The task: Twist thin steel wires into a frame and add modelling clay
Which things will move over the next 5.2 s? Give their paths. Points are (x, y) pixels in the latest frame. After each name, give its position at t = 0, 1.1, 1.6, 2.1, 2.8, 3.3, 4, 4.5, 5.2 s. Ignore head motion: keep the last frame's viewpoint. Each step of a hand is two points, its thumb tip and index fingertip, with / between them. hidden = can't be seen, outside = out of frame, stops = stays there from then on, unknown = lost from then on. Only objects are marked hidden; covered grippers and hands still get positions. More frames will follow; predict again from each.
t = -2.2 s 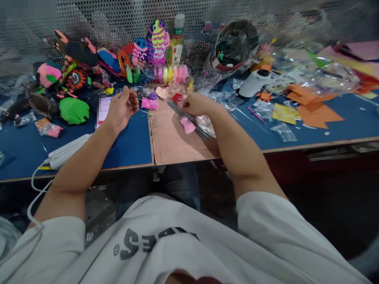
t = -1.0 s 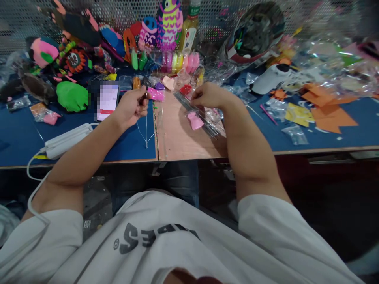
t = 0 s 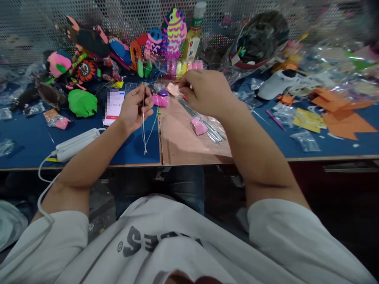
looped steel wire frame: (147, 125) (162, 130) (161, 130) (159, 122) (164, 132) (159, 126) (157, 126) (155, 124) (155, 119)
single thin steel wire: (178, 85) (164, 108) (164, 110) (160, 103) (162, 114) (160, 109) hidden hidden hidden
left hand: (147, 82)/(146, 96) (156, 97)/(155, 102) (163, 93)/(156, 104) (149, 81)/(147, 92) unknown
right hand: (181, 90)/(178, 90) (157, 106)/(161, 109) (159, 111)/(161, 112) (163, 117)/(162, 116) (157, 105)/(163, 111) (156, 108)/(167, 114) (161, 103)/(165, 112) (160, 101)/(160, 106) (158, 100)/(160, 105)

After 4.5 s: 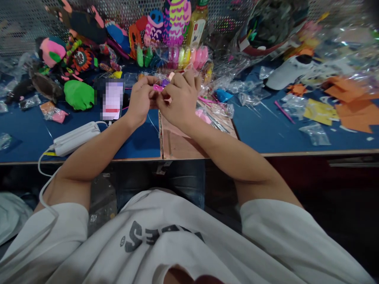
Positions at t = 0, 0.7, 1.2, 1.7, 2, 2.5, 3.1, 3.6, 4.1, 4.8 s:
looped steel wire frame: (155, 117) (155, 111) (153, 112) (152, 111) (152, 112) (161, 116) (160, 117) (156, 111) (149, 96) (147, 89)
single thin steel wire: hidden hidden hidden hidden (155, 85) (159, 95) (162, 105) (163, 117) (160, 109) (147, 96)
left hand: (157, 80)/(158, 84) (159, 74)/(157, 83) (157, 76)/(152, 85) (153, 76)/(145, 83) (153, 80)/(146, 85) (158, 85)/(157, 88) (159, 86)/(156, 87) (155, 82)/(151, 80) (146, 71)/(144, 71) (140, 66)/(136, 66)
right hand: (160, 92)/(161, 97) (158, 90)/(160, 96) (155, 93)/(158, 99) (153, 92)/(157, 95) (154, 84)/(161, 87) (158, 83)/(165, 93) (152, 90)/(165, 97) (150, 101)/(161, 102) (150, 114)/(157, 110) (149, 108)/(157, 108)

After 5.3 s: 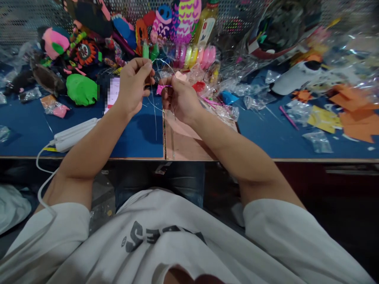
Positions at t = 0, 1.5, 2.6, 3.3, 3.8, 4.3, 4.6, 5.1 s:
looped steel wire frame: (161, 87) (152, 86) (154, 89) (152, 88) (151, 90) (155, 88) (154, 94) (154, 96)
single thin steel wire: (154, 106) (153, 81) (159, 83) (154, 88) (152, 84) (151, 81) (157, 95) (160, 94)
left hand: (154, 62)/(152, 67) (136, 56)/(133, 62) (147, 62)/(148, 66) (143, 44)/(146, 66) (137, 53)/(140, 64) (139, 46)/(142, 64) (140, 46)/(145, 69) (141, 51)/(145, 67)
right hand: (173, 64)/(160, 86) (154, 107)/(159, 106) (155, 114)/(160, 113) (161, 107)/(163, 108) (159, 93)/(157, 111) (158, 100)/(156, 120) (156, 110)/(158, 129) (157, 108)/(163, 130)

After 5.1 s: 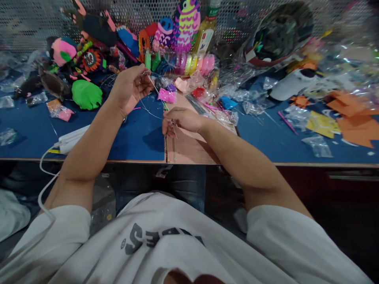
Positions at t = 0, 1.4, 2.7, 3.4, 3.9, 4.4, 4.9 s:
looped steel wire frame: (156, 101) (162, 114) (167, 116) (169, 113) (169, 113) (168, 113) (176, 118)
single thin steel wire: (161, 99) (166, 114) (173, 119) (172, 116) (170, 116) (170, 117) (185, 132)
left hand: (144, 59)/(147, 73) (160, 83)/(163, 89) (171, 86)/(165, 82) (172, 91)/(168, 89) (168, 93)/(166, 91) (173, 84)/(169, 87) (173, 95)/(171, 96)
right hand: (159, 112)/(164, 133) (158, 107)/(160, 116) (163, 86)/(169, 99) (166, 90)/(169, 99) (166, 89)/(168, 95) (169, 83)/(166, 91) (174, 85)/(176, 99)

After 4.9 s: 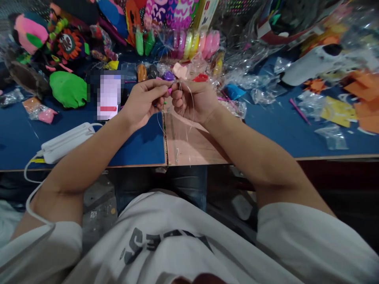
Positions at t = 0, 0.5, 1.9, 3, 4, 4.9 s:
looped steel wire frame: (176, 114) (171, 122) (177, 124) (178, 125) (175, 128) (175, 131)
single thin steel wire: (186, 130) (174, 123) (180, 121) (178, 123) (170, 134) (171, 139)
left hand: (170, 87)/(168, 89) (171, 102)/(171, 101) (174, 110)/(175, 113) (182, 113)/(176, 117) (172, 116)/(172, 120) (173, 116)/(173, 118)
right hand: (171, 74)/(174, 91) (169, 90)/(170, 102) (177, 99)/(173, 101) (177, 100)/(177, 100) (177, 108)/(170, 111) (168, 102)/(177, 111)

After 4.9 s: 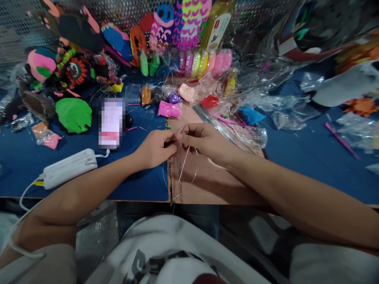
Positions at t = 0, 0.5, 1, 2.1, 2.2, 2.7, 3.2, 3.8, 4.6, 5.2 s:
single thin steel wire: (176, 175) (175, 175) (172, 177) (173, 182) (173, 187) (155, 179) (159, 175) (172, 172) (172, 178) (172, 177)
left hand: (178, 146)/(178, 148) (184, 146)/(179, 151) (176, 140)/(178, 145) (175, 139)/(175, 136) (176, 140)/(174, 136) (179, 139)/(176, 134) (177, 140)/(177, 134) (176, 143)/(176, 137) (176, 142)/(177, 144) (173, 140)/(173, 143)
right hand: (172, 139)/(184, 143) (174, 148)/(184, 138) (171, 152)/(181, 142) (173, 150)/(180, 142) (175, 148)/(181, 143) (182, 143)/(186, 142) (178, 132)/(187, 143) (178, 136)/(179, 139) (177, 139)/(180, 138) (178, 141)/(180, 138)

